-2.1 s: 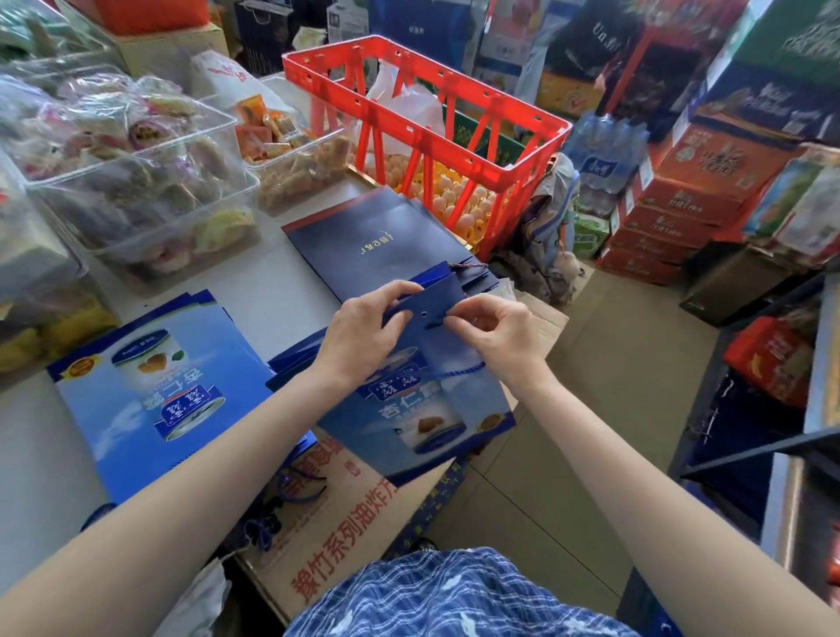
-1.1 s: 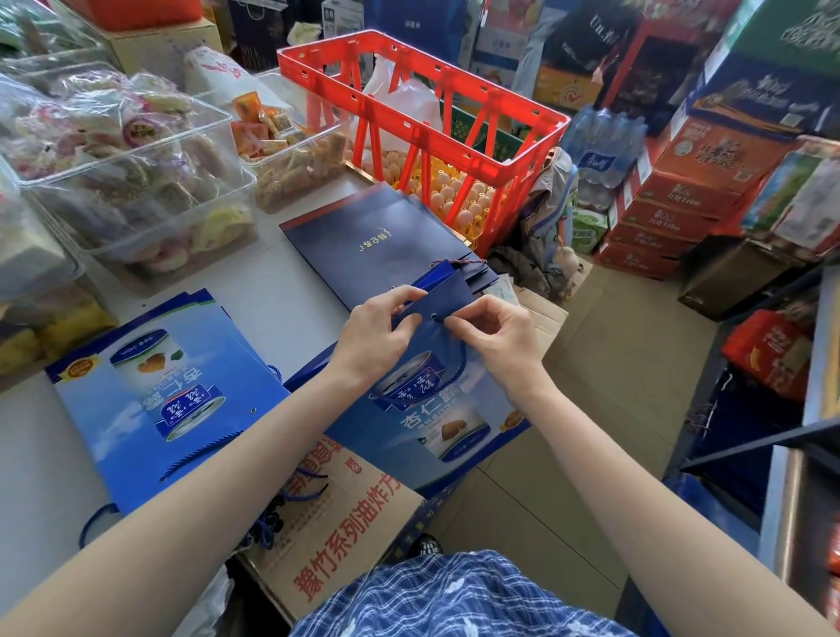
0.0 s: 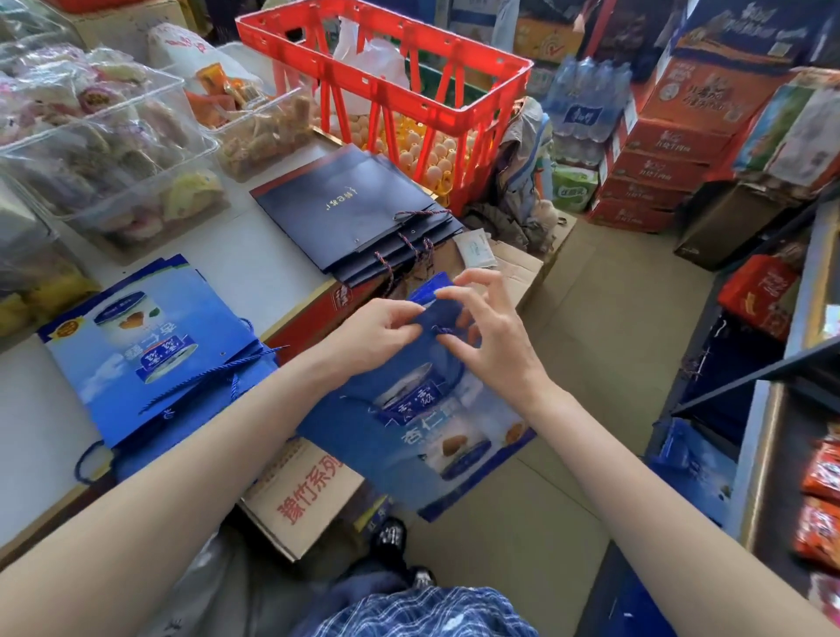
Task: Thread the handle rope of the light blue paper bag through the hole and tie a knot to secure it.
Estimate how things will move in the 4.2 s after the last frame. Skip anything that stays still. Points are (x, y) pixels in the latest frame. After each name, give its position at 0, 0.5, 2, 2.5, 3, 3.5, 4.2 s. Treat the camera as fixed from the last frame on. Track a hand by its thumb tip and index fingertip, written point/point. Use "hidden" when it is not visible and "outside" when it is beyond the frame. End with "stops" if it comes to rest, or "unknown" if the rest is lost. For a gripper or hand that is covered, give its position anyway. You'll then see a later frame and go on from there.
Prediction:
light blue paper bag: (417, 418) (388, 440) (265, 351) (306, 331) (325, 325) (344, 313) (342, 323)
blue handle rope: (453, 374) (439, 405) (302, 340) (346, 337) hidden hidden hidden
blue handle rope: hidden hidden hidden (226, 393) (302, 361) (315, 302) (326, 288)
left hand: (417, 330)/(431, 336) (420, 361)/(451, 353) (282, 288)/(291, 289) (300, 307)/(312, 302) (323, 299)/(331, 323) (292, 295)/(279, 311) (305, 292)/(302, 299)
right hand: (440, 335)/(439, 292) (442, 374)/(443, 352) (317, 307)/(327, 295) (343, 294)/(350, 285) (317, 302)/(329, 278) (380, 296)/(362, 287) (392, 250)/(369, 259)

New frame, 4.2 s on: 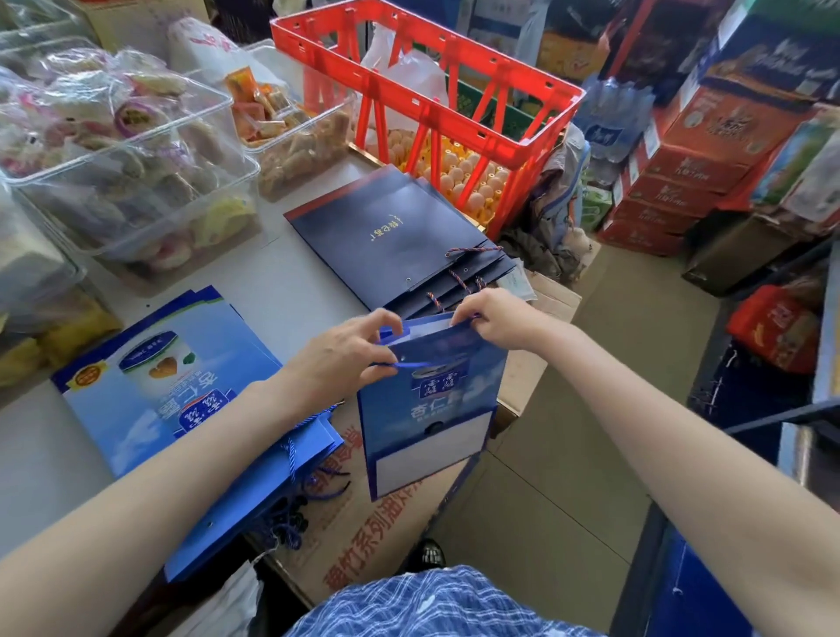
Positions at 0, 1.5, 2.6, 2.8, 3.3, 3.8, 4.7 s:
light blue paper bag: (430, 401) (410, 430) (429, 440) (428, 442) (431, 445) (419, 449) (468, 485)
blue handle rope: (417, 364) (494, 328) (428, 360) (415, 361) (408, 357) (406, 363) (485, 418)
left hand: (396, 369)/(388, 373) (358, 383)/(353, 379) (380, 352)/(379, 361) (375, 354)/(375, 362) (378, 352)/(377, 364) (381, 358)/(386, 362) (474, 425)/(473, 419)
right hand: (483, 316)/(451, 321) (516, 252)/(519, 254) (408, 361)/(411, 358) (396, 360)/(397, 358) (396, 358)/(393, 355) (389, 369)/(387, 365) (473, 416)/(477, 416)

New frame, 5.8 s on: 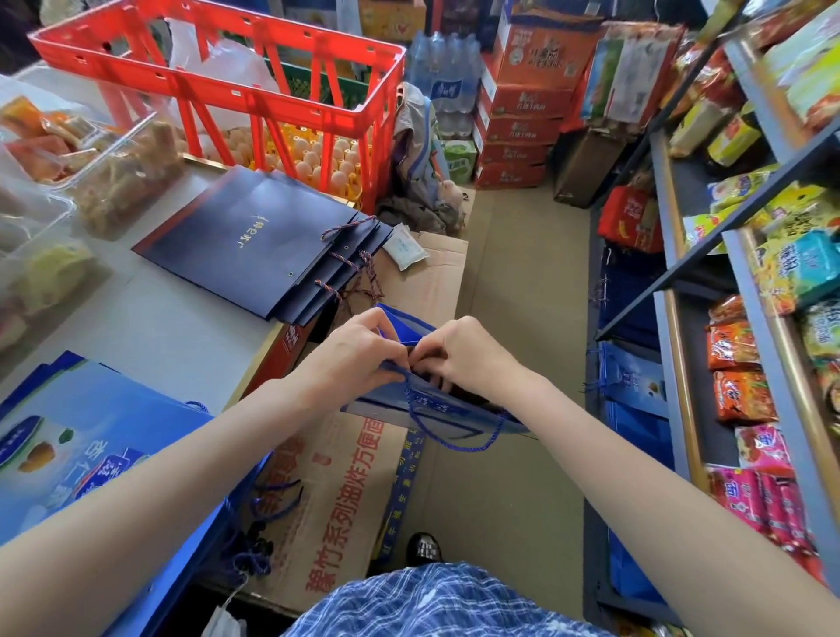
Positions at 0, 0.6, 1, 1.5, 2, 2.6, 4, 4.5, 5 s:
light blue paper bag: (433, 394) (424, 404) (431, 391) (427, 372) (420, 366) (370, 405) (386, 400) (375, 410) (361, 407)
blue handle rope: hidden hidden hidden hidden hidden hidden hidden (395, 404) (380, 377)
blue handle rope: (449, 444) (425, 443) (423, 434) (409, 426) (367, 400) (310, 417) (334, 410) (336, 424) (326, 411)
left hand: (401, 383)/(407, 373) (386, 379)/(392, 372) (387, 366)/(387, 364) (386, 362)/(394, 352) (383, 300)/(384, 304) (372, 328)/(355, 345) (373, 320)/(371, 322) (377, 335)/(372, 338) (377, 342)/(375, 341)
right hand: (421, 363)/(407, 369) (429, 353)/(417, 340) (420, 333)/(432, 324) (420, 319)/(419, 321) (420, 298)/(417, 302) (365, 340)/(364, 341) (368, 341)/(369, 338) (378, 325)/(378, 322) (373, 338)/(371, 328)

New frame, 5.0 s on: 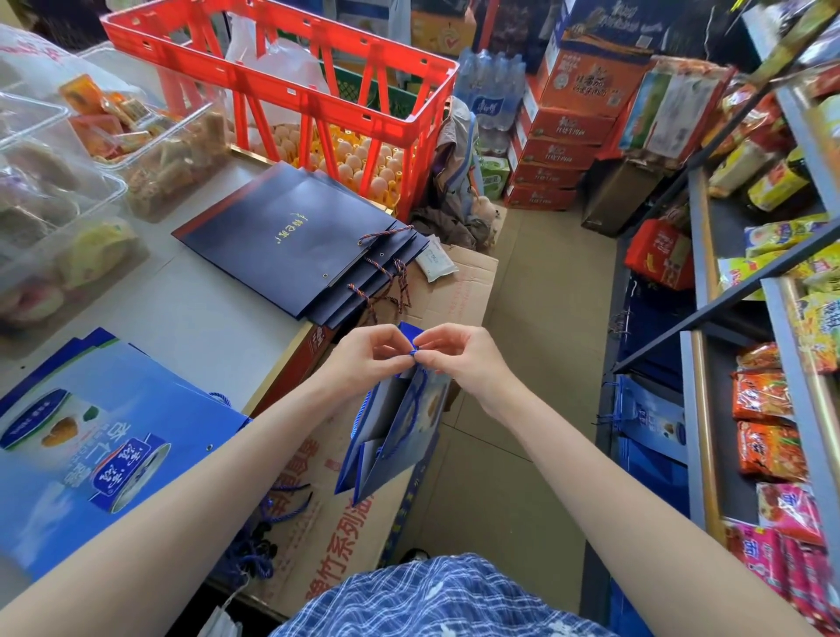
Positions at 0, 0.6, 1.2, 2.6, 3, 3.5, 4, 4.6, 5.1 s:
light blue paper bag: (394, 423) (397, 426) (388, 421) (385, 422) (386, 416) (394, 418) (415, 397) (440, 403) (417, 407)
blue handle rope: (416, 394) (424, 396) (415, 390) (418, 383) (419, 373) (419, 378) (421, 350) (417, 309) (439, 373)
blue handle rope: (358, 423) (360, 417) (349, 415) (347, 412) (349, 407) (357, 415) (368, 421) (399, 430) (371, 417)
left hand: (417, 358)/(414, 357) (419, 344)/(419, 342) (414, 338)/(414, 336) (422, 318)/(428, 309) (406, 297)/(412, 295) (412, 297)/(423, 293) (403, 293)/(411, 293) (400, 298)/(407, 299) (405, 317)/(409, 306)
right hand: (413, 354)/(412, 344) (419, 339)/(418, 331) (424, 336)/(420, 330) (426, 315)/(428, 298) (428, 319)/(429, 303) (401, 326)/(411, 311) (410, 317)/(419, 303) (416, 311)/(416, 308) (413, 313)/(406, 304)

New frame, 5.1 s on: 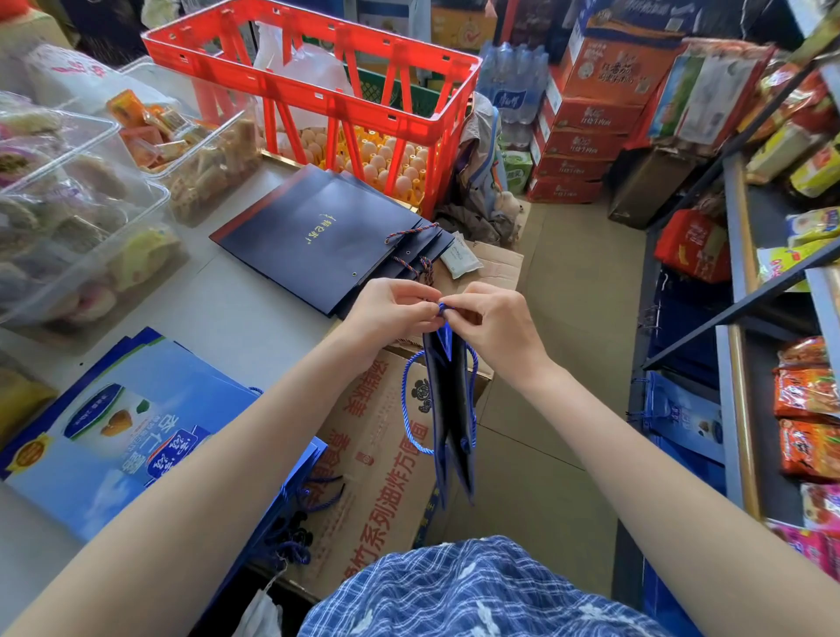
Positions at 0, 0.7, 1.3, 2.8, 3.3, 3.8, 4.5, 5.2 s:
light blue paper bag: (450, 401) (425, 413) (441, 397) (397, 410) (396, 390) (408, 380) (407, 374) (402, 388)
blue handle rope: (471, 368) (452, 390) (459, 394) (437, 410) hidden hidden hidden hidden
blue handle rope: (406, 410) (388, 399) (395, 406) (377, 397) (414, 329) (419, 323) (418, 314) (368, 380)
left hand: (437, 312)/(441, 302) (444, 319)/(441, 328) (421, 359)/(417, 366) (400, 355)/(400, 370) (411, 307)/(420, 323) (425, 311)/(426, 318) (419, 309)/(415, 312) (408, 300)/(410, 303)
right hand: (445, 309)/(438, 300) (445, 327)/(442, 315) (477, 329)/(468, 317) (446, 332)/(434, 336) (417, 325)/(416, 319) (430, 323)/(417, 316) (423, 314)/(411, 313) (412, 312)/(406, 300)

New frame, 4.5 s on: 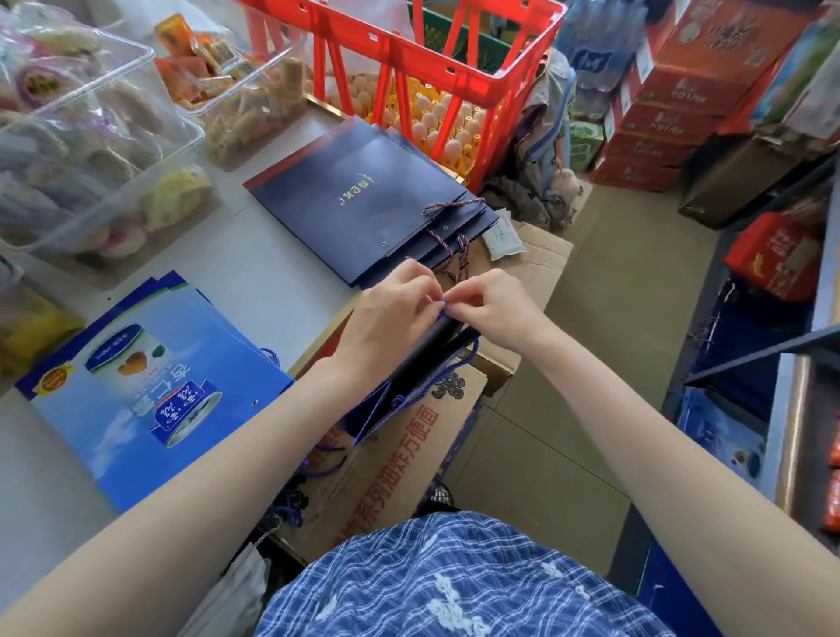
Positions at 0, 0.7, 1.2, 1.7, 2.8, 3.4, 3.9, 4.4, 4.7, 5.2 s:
light blue paper bag: (417, 370) (409, 386) (415, 390) (430, 371) (422, 346) (419, 346) (399, 341) (400, 343) (391, 343) (382, 348)
blue handle rope: hidden hidden hidden hidden (457, 301) (462, 303) (422, 306) (434, 313) (418, 308) (481, 312)
blue handle rope: (440, 306) (373, 372) (399, 392) (395, 383) (381, 374) (379, 374) (370, 371) (351, 368) (354, 375) (319, 376)
left hand: (441, 301)/(436, 304) (430, 290)/(431, 294) (437, 328)/(428, 306) (420, 306)/(421, 322) (412, 327)/(401, 342) (403, 321)/(394, 336) (388, 319)/(380, 335) (365, 316)/(360, 332) (373, 325)/(370, 336) (337, 333)/(337, 344)
right hand: (445, 306)/(433, 303) (433, 304)/(428, 290) (427, 296)/(423, 283) (452, 286)/(444, 271) (410, 379)/(411, 368) (404, 377)/(402, 369) (438, 340)/(435, 323) (432, 369)/(417, 366) (417, 298)/(414, 298) (471, 287)/(466, 292)

